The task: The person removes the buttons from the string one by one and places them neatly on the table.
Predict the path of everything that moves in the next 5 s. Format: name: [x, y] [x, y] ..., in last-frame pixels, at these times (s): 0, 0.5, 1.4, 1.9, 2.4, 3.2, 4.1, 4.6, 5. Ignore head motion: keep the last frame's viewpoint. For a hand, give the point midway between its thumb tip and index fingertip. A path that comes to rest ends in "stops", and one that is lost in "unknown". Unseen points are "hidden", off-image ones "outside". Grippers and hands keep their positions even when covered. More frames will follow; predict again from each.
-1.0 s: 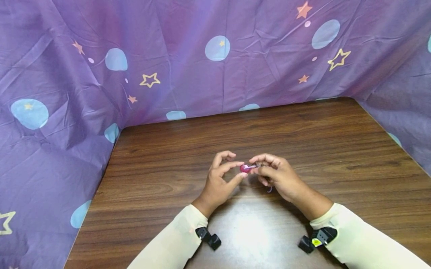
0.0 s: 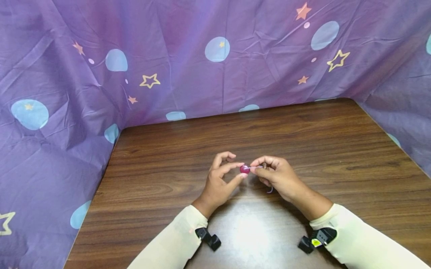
magenta button: [245, 170] [243, 169] [237, 164] [234, 161] [236, 160] [237, 160] [243, 158] [246, 159] [247, 160]
lavender string: [259, 167] [257, 166] [255, 163] [255, 163] [255, 163] [264, 162] [280, 162] stops
left hand: [250, 169] [248, 168] [243, 163] [241, 161] [242, 161] [243, 160] [249, 158] [253, 159] [254, 159]
right hand: [256, 168] [258, 167] [263, 164] [263, 164] [262, 164] [262, 164] [274, 160] [272, 162] [278, 161]

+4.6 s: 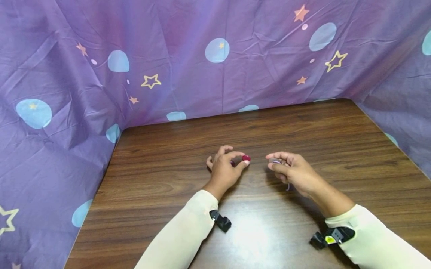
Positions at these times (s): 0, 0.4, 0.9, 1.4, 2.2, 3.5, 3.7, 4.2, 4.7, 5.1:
translucent gray button: [274, 161] [275, 160] [275, 160] [276, 159] [275, 159] [268, 165] [267, 166] [261, 169] [257, 174] [250, 182]
lavender string: [280, 162] [280, 162] [280, 161] [281, 160] [280, 160] [277, 166] [276, 166] [272, 169] [268, 175] [261, 181]
left hand: [252, 158] [253, 159] [254, 160] [254, 161] [254, 161] [236, 161] [234, 163] [237, 171] [244, 180] [245, 189]
right hand: [271, 161] [277, 160] [277, 160] [279, 159] [278, 159] [272, 165] [271, 165] [266, 168] [262, 174] [257, 183]

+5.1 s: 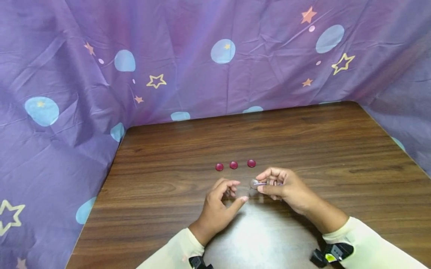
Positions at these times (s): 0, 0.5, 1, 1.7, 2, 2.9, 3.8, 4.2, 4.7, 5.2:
translucent gray button: [254, 184] [249, 190] [247, 193] [246, 193] [246, 193] [241, 189] [230, 183] [229, 182] [228, 182] [224, 181]
lavender string: [265, 183] [261, 189] [258, 192] [258, 193] [258, 192] [258, 189] [267, 179] [272, 175] stops
left hand: [249, 190] [252, 193] [252, 195] [252, 194] [252, 194] [248, 190] [238, 183] [236, 182] [235, 181] [232, 180]
right hand: [261, 185] [257, 190] [255, 193] [255, 194] [255, 193] [258, 189] [265, 181] [271, 176] [268, 174] [269, 170]

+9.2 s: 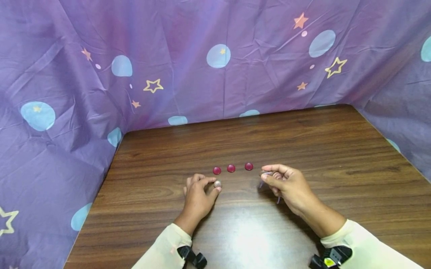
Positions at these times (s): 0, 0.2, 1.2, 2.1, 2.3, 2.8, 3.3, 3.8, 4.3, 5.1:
translucent gray button: [263, 173] [263, 173] [259, 177] [256, 177] [255, 177] [255, 178] [253, 179] [252, 180] stops
lavender string: [269, 174] [269, 174] [267, 176] [265, 177] [265, 177] [264, 178] [263, 180] [263, 180] [262, 180] [260, 174]
left hand: [225, 183] [225, 183] [226, 178] [245, 182] [248, 181] [253, 180] stops
right hand: [266, 173] [265, 173] [264, 176] [261, 177] [261, 178] [261, 177] [260, 179] [260, 180] [261, 180] [266, 174]

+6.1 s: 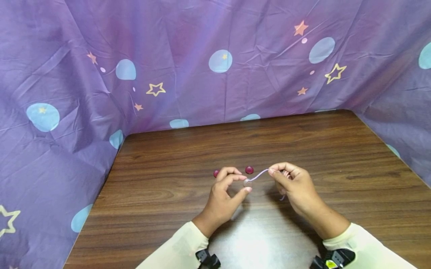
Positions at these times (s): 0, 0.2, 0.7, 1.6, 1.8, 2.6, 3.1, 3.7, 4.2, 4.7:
translucent gray button: [247, 183] [246, 182] [243, 183] [233, 181] stops
lavender string: [265, 171] [266, 170] [269, 170] [280, 171] [280, 171] [290, 170] [295, 169] [296, 168] [298, 166] [300, 165]
left hand: [254, 184] [252, 184] [250, 183] [240, 180] stops
right hand: [274, 170] [275, 170] [276, 170] [281, 172] [281, 171] [279, 167] [284, 162] [285, 164] [291, 161] [293, 160]

